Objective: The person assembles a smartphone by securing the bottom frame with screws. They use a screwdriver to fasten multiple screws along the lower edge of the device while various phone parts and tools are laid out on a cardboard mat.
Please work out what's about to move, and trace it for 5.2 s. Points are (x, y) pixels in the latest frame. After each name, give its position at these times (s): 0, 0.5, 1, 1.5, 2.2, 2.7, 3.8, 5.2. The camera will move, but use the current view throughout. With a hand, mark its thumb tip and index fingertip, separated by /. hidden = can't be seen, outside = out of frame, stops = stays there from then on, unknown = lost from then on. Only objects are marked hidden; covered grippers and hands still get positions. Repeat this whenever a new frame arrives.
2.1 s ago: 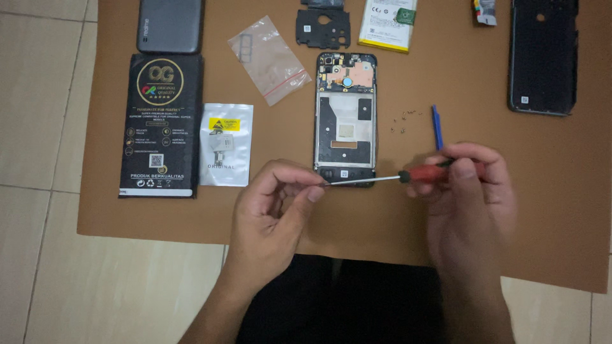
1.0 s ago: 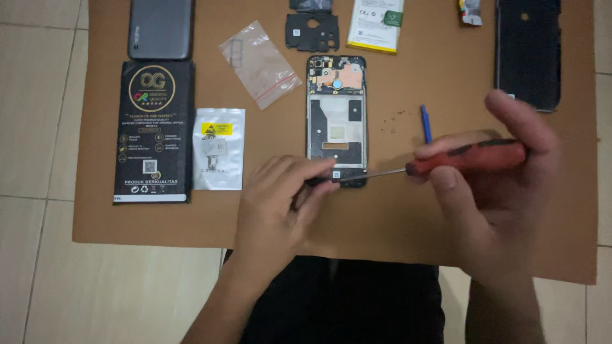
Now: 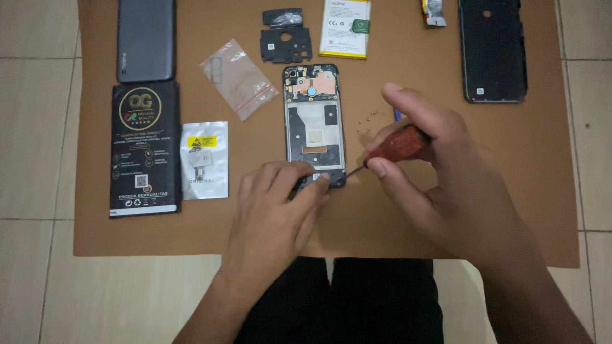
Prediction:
red-handled screwdriver: (387, 152) (395, 142) (399, 133) (394, 135) (413, 152) (408, 152) (382, 160) (354, 155)
left hand: (320, 205)/(325, 179) (325, 200)/(323, 176) (330, 190)/(323, 174) (323, 183)/(317, 175) (318, 181)/(314, 176) (323, 198)/(321, 182) (319, 208)/(326, 183) (355, 176)/(354, 152)
right hand: (374, 167)/(394, 93) (391, 152)/(419, 78) (423, 120)/(431, 85) (420, 119)/(422, 90) (423, 147)/(473, 102) (405, 159)/(433, 97) (371, 171)/(387, 110) (366, 164)/(338, 129)

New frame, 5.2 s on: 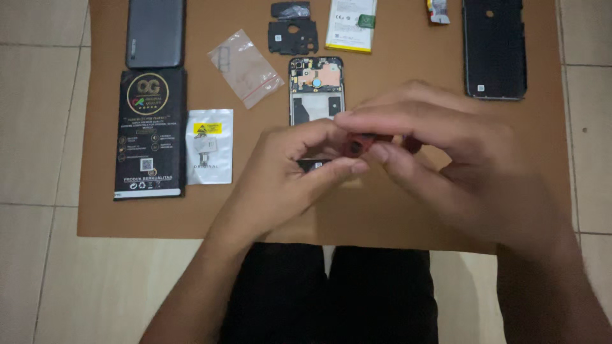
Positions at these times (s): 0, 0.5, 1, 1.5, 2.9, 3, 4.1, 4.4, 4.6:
red-handled screwdriver: (358, 145) (361, 138) (358, 143) (355, 150) (360, 155) (361, 148) (364, 155) (370, 150) (366, 146)
left hand: (358, 168)/(357, 145) (359, 161)/(348, 136) (350, 163)/(357, 140) (368, 165)/(356, 140) (355, 176)/(356, 147) (359, 169)/(351, 144) (354, 174)/(355, 153) (332, 162)/(347, 144) (358, 169)/(353, 146)
right hand: (369, 154)/(343, 119) (338, 167)/(354, 120) (351, 168)/(346, 122) (341, 169)/(337, 125) (357, 184)/(340, 146) (347, 176)/(354, 126) (351, 169)/(358, 148) (377, 165)/(337, 103) (345, 175)/(344, 122)

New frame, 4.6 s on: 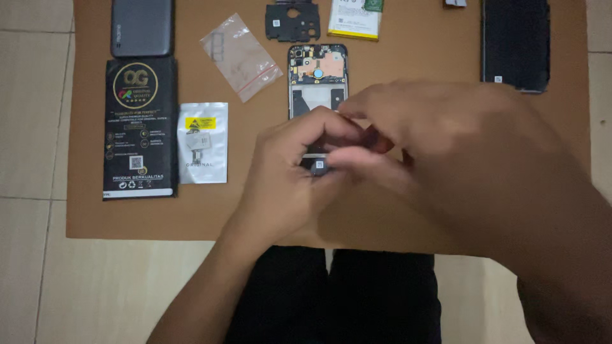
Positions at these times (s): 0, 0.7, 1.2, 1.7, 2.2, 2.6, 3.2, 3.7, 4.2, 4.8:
red-handled screwdriver: (373, 141) (456, 115) (466, 115) (467, 112) (480, 106) (435, 143) (387, 162) (387, 171) (391, 143) (337, 140)
left hand: (363, 166)/(359, 140) (316, 186)/(334, 163) (323, 194)/(340, 167) (312, 196)/(335, 158) (309, 188)/(329, 151) (307, 166)/(297, 143) (279, 167)/(278, 163) (281, 168)/(280, 166) (288, 169)/(283, 148) (277, 185)/(280, 171)
right hand: (349, 172)/(349, 115) (508, 78)/(514, 80) (526, 96)/(522, 107) (528, 99)/(522, 109) (547, 82)/(533, 104) (504, 121)/(497, 127) (449, 149)/(444, 150) (436, 174)/(450, 150) (404, 142)/(436, 91) (334, 152)/(339, 92)

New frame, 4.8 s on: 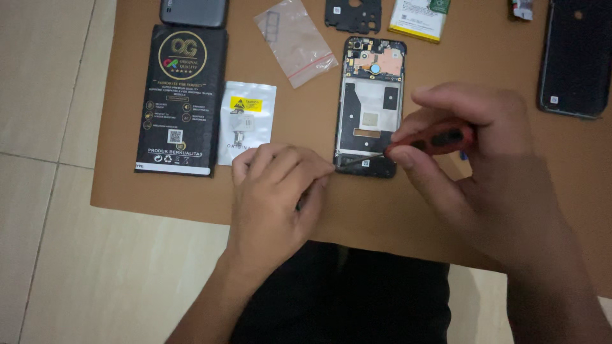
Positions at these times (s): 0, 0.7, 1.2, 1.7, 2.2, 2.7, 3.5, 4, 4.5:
red-handled screwdriver: (406, 146) (387, 149) (362, 139) (358, 138) (358, 142) (356, 134) (354, 150) (363, 136) (359, 145)
left hand: (321, 182)/(328, 169) (320, 184)/(329, 170) (341, 178)/(339, 153) (333, 160)/(338, 135) (349, 161)/(348, 133) (356, 154)/(339, 126) (362, 163)/(355, 121) (362, 161)/(342, 133) (352, 160)/(348, 128)
right hand: (396, 158)/(427, 97) (370, 173)/(391, 111) (333, 169)/(354, 111) (330, 168)/(366, 116) (352, 176)/(328, 122) (327, 170)/(348, 114) (348, 194)/(330, 135) (333, 160)/(353, 107) (350, 187)/(319, 137)

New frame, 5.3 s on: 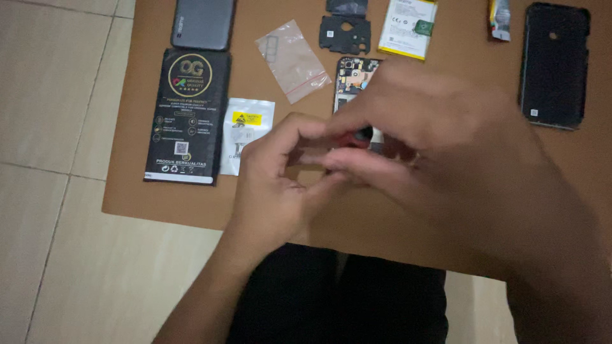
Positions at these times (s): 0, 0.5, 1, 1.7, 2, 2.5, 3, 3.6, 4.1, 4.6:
red-handled screwdriver: (352, 140) (349, 140) (352, 153) (343, 142) (335, 131) (337, 135) (339, 143) (351, 135) (372, 123) (500, 151)
left hand: (352, 172)/(336, 138) (347, 159)/(336, 134) (342, 173)/(342, 149) (337, 168)/(327, 139) (341, 177)/(320, 135) (343, 173)/(329, 133) (331, 173)/(334, 141) (327, 182)/(317, 143) (305, 137)/(320, 121) (322, 199)/(345, 173)
right hand: (323, 170)/(322, 127) (329, 181)/(339, 126) (338, 175)/(313, 142) (317, 184)/(302, 121) (321, 163)/(310, 123) (325, 165)/(313, 130) (334, 168)/(316, 133) (307, 163)/(353, 116) (360, 141)/(365, 92) (571, 126)/(569, 131)

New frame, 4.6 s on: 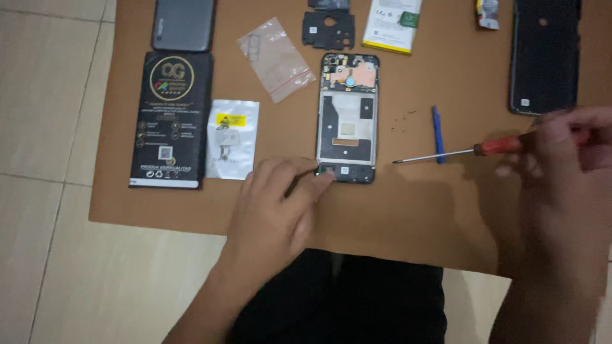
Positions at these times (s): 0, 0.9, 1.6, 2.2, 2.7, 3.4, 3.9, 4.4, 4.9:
red-handled screwdriver: (484, 149) (505, 130) (511, 130) (515, 133) stops
left hand: (307, 203)/(328, 176) (340, 211)/(356, 174) (353, 167)/(359, 150) (436, 120)/(429, 108) (424, 116)/(425, 111) (428, 117)/(423, 112) (426, 122)/(418, 114) (422, 120)/(417, 113) (420, 122)/(414, 116)
right hand: (551, 124)/(549, 129) (565, 126)/(576, 135) (576, 121)/(584, 129) (590, 125)/(582, 135) (588, 125)/(585, 134) (588, 126)/(584, 135) (582, 126)/(586, 136) (584, 126)/(591, 142) (580, 125)/(599, 135)

